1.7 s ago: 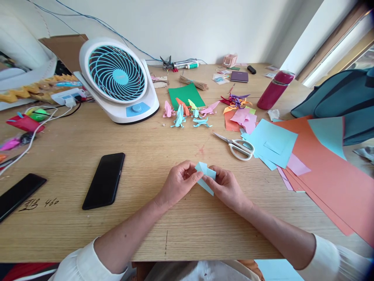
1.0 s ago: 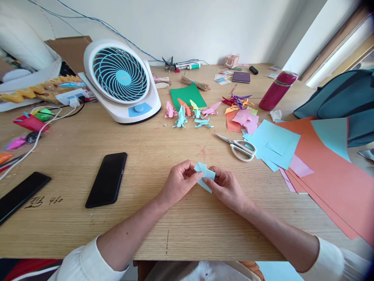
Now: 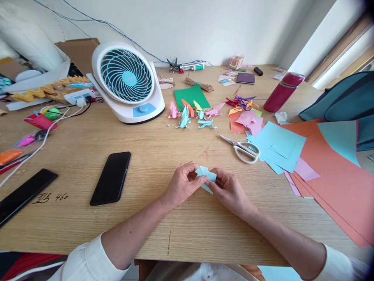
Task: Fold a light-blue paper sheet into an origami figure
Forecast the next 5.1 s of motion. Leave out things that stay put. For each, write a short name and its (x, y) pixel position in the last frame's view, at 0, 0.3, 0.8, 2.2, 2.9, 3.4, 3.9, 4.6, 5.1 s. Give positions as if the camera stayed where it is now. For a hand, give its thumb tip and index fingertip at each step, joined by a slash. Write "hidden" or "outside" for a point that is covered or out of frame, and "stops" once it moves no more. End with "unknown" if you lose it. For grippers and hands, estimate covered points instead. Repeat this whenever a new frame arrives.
light-blue folded origami paper: (206, 176) (206, 178) (207, 170) (207, 178) (208, 181) (210, 183) (207, 173) (207, 171) (204, 172)
left hand: (208, 178)/(201, 180) (207, 175)/(203, 179) (204, 167)/(200, 177) (210, 179)/(205, 181) (211, 180)/(202, 175) (206, 170)/(207, 178) (209, 177)/(205, 176) (205, 173)/(203, 173) (202, 170)/(199, 161)
right hand: (203, 181)/(209, 185) (203, 182)/(210, 187) (204, 182)/(208, 188) (211, 172)/(214, 178) (213, 176)/(208, 170) (216, 168)/(219, 168) (213, 173)/(215, 167) (213, 172)/(212, 166) (212, 172)/(211, 166)

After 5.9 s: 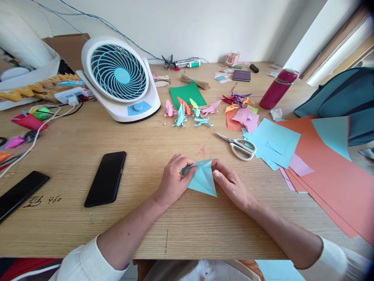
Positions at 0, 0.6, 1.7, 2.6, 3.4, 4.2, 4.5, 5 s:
light-blue folded origami paper: (202, 176) (196, 176) (191, 197) (194, 185) (196, 180) stops
left hand: (197, 167)/(196, 170) (198, 168)/(192, 177) (200, 184)/(203, 190) (204, 182)/(207, 185) (204, 179)/(204, 181) (204, 183)/(201, 185) (206, 182)/(201, 184) (207, 180)/(201, 186)
right hand: (210, 172)/(205, 173) (202, 182)/(206, 184) (215, 180)/(202, 182) (209, 178)/(207, 175) (211, 177)/(209, 173) (214, 177)/(210, 179) (217, 172)/(214, 174) (207, 176)/(206, 176)

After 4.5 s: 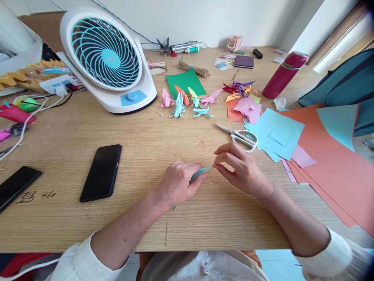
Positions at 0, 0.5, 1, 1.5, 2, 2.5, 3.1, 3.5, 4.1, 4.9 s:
light-blue folded origami paper: (197, 174) (195, 174) (194, 176) (194, 177) (199, 176) (198, 181) (195, 185) (194, 185) (193, 186) (192, 193)
left hand: (205, 175)/(200, 178) (207, 173)/(200, 180) (209, 175)/(201, 180) (207, 174)/(205, 177) (201, 175)/(205, 170) (200, 173)/(205, 173) (196, 175)/(201, 176) (192, 173)/(201, 176) (191, 174)/(196, 180) (192, 178)/(193, 179)
right hand: (217, 165)/(214, 167) (207, 170)/(205, 170) (207, 170)/(205, 171) (211, 166)/(212, 172) (214, 166)/(215, 169) (210, 173)/(209, 174) (207, 183)/(203, 185) (202, 191)/(198, 191) (206, 179)/(199, 182) (208, 176)/(199, 177)

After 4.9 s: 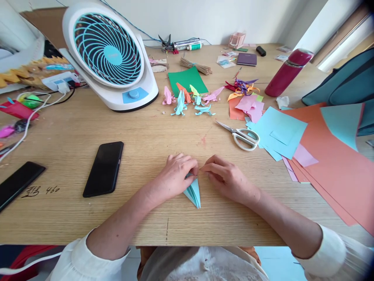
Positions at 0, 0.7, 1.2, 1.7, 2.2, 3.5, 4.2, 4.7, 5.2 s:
light-blue folded origami paper: (193, 190) (184, 197) (183, 193) (190, 193) (206, 170) (207, 165) (207, 171) (208, 165) (206, 167)
left hand: (193, 176)/(194, 177) (190, 180)/(191, 182) (187, 181)/(187, 181) (188, 180)/(192, 180) (203, 165)/(200, 169) (203, 168)/(206, 170) (203, 168)/(205, 169) (202, 164)/(202, 166) (203, 165)/(205, 165)
right hand: (209, 173)/(200, 174) (199, 199)/(193, 196) (197, 206)/(192, 206) (203, 196)/(196, 194) (213, 171)/(210, 174) (214, 168)/(215, 170) (214, 171)/(216, 174) (217, 166)/(221, 168) (218, 165)/(217, 167)

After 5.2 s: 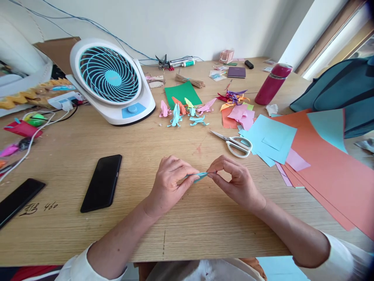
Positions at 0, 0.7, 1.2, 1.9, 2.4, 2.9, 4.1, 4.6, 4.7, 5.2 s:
light-blue folded origami paper: (200, 176) (200, 178) (197, 177) (199, 179) (199, 180) (198, 178) (200, 170) stops
left hand: (197, 175)/(199, 175) (198, 176)/(199, 181) (198, 174)/(198, 178) (197, 178)/(199, 182) (197, 177)/(198, 180) (194, 174)/(195, 178) (191, 168)/(192, 171) (188, 164)/(187, 167) stops
right hand: (211, 174)/(210, 176) (207, 177)/(207, 178) (208, 176)/(208, 178) (206, 180)/(205, 182) (208, 178)/(208, 181) (210, 174)/(210, 177) (215, 165)/(218, 169) (214, 166)/(215, 166) (213, 168)/(214, 165) (214, 167)/(215, 170)

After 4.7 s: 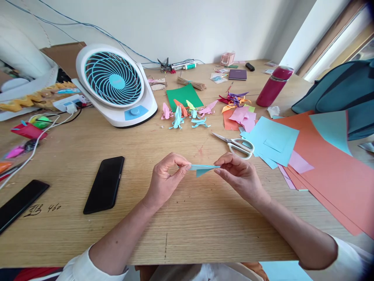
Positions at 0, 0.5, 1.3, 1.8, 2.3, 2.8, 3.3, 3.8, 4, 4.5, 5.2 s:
light-blue folded origami paper: (202, 169) (202, 170) (205, 162) (205, 169) (207, 171) (205, 173) (206, 176) (198, 181) (196, 180) (197, 179) (203, 175)
left hand: (190, 166)/(189, 169) (189, 167)/(190, 171) (192, 167)/(190, 150) (199, 175)/(198, 179) (204, 186)/(200, 165) (198, 176)/(206, 168) (198, 183)/(209, 168) (195, 171)/(193, 177) (193, 171)/(189, 177) (198, 174)/(190, 175) (199, 180)/(202, 176)
right hand: (216, 170)/(216, 167) (216, 169)/(218, 172) (213, 168)/(215, 172) (207, 174)/(209, 172) (206, 175)/(211, 174) (206, 174)/(210, 169) (208, 171)/(211, 164) (203, 181)/(207, 169) (205, 177)/(207, 166) (200, 181)/(202, 179) (210, 169)/(213, 175)

